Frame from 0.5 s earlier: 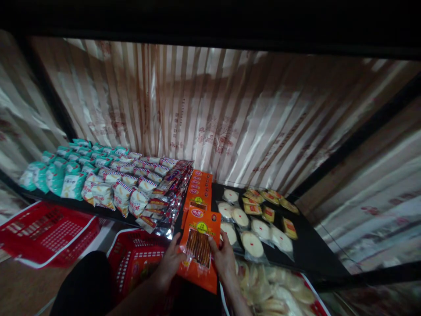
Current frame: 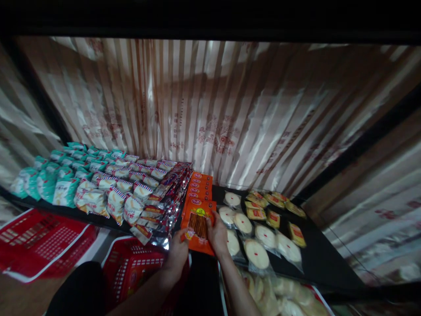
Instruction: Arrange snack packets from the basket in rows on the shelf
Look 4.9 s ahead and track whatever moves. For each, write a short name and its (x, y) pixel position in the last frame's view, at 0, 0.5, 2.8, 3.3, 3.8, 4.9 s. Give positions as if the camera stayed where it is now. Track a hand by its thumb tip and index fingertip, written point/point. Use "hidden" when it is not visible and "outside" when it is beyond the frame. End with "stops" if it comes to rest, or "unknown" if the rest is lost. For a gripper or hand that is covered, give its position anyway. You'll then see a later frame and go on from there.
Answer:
orange spicy strip snack packet: hidden hidden hidden hidden (138, 302) (184, 302)

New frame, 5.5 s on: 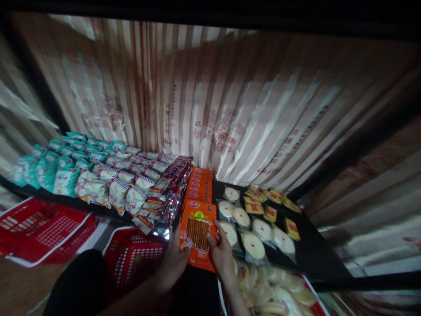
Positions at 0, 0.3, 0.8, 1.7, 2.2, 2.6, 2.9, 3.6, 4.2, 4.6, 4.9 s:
orange spicy strip snack packet: (198, 233) (195, 228) stops
left hand: (189, 247)/(184, 226) (187, 243)/(186, 226) (189, 242)/(186, 224) (197, 242)/(198, 226) (196, 234)/(196, 223) (197, 240)/(197, 223) (196, 231)/(198, 219) (201, 220)/(201, 207) (198, 218)/(199, 206) stops
right hand: (209, 233)/(212, 221) (206, 225)/(206, 217) (200, 227)/(203, 218) (201, 226)/(204, 218) (202, 226)/(203, 219) (202, 225)/(204, 215) (207, 213)/(208, 206) (213, 202)/(213, 200) (210, 201)/(212, 199) (215, 187)/(214, 187) (211, 185)/(212, 185)

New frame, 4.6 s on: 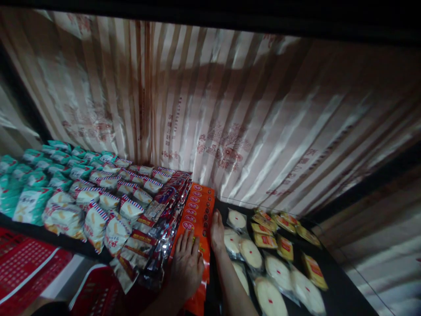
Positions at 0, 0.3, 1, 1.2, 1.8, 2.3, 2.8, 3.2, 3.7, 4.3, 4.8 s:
right hand: (217, 212)/(216, 210) (213, 210)/(213, 207) (211, 195)/(210, 194) (198, 196)/(200, 189) (190, 196)/(192, 188) (200, 195)/(202, 190) (208, 199)/(206, 195) (198, 202)/(201, 193) (190, 206)/(191, 198) (207, 204)/(208, 199) (204, 197)/(207, 190)

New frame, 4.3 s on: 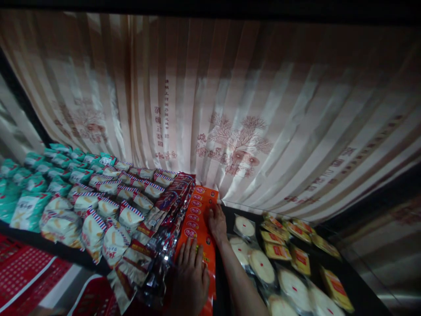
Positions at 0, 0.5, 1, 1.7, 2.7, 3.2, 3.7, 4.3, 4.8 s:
left hand: (203, 265)/(203, 246) (204, 263)/(203, 247) (204, 263)/(203, 247) (203, 263)/(203, 245) (204, 269)/(203, 253) (197, 281)/(198, 261) (194, 278)/(195, 257) (198, 277)/(197, 256) outside/(199, 314)
right hand: (211, 210)/(213, 204) (209, 202)/(211, 194) (197, 200)/(199, 193) (201, 200)/(202, 192) unknown

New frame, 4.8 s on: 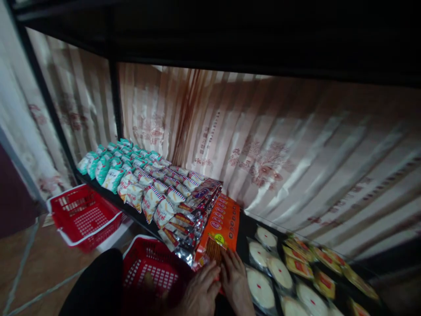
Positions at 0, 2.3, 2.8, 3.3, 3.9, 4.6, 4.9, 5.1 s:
round white rice cracker packet: (260, 288) (260, 288) (260, 288) (260, 288) (260, 288) (252, 292) (263, 294) (264, 287)

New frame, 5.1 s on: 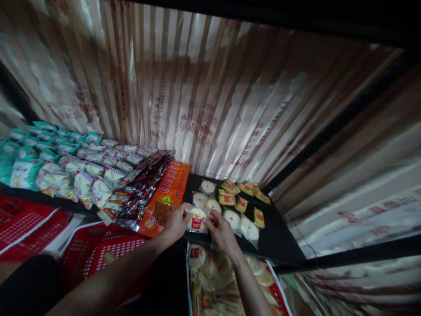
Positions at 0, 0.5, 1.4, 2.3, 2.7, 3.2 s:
round white rice cracker packet: (197, 219) (205, 194) (205, 182) (197, 173) stops
round white rice cracker packet: (208, 187) (208, 187) (208, 187) (208, 187) (213, 184) (220, 180)
left hand: (189, 214)/(192, 209) (191, 200)/(193, 189) (199, 191)/(200, 186) (198, 182)/(197, 178) (200, 186)/(202, 185) (198, 194)/(202, 190)
right hand: (203, 219)/(203, 213) (209, 193)/(212, 195) (210, 181)/(209, 184) (203, 172)/(204, 170) (208, 186)/(210, 184) (220, 184)/(215, 181)

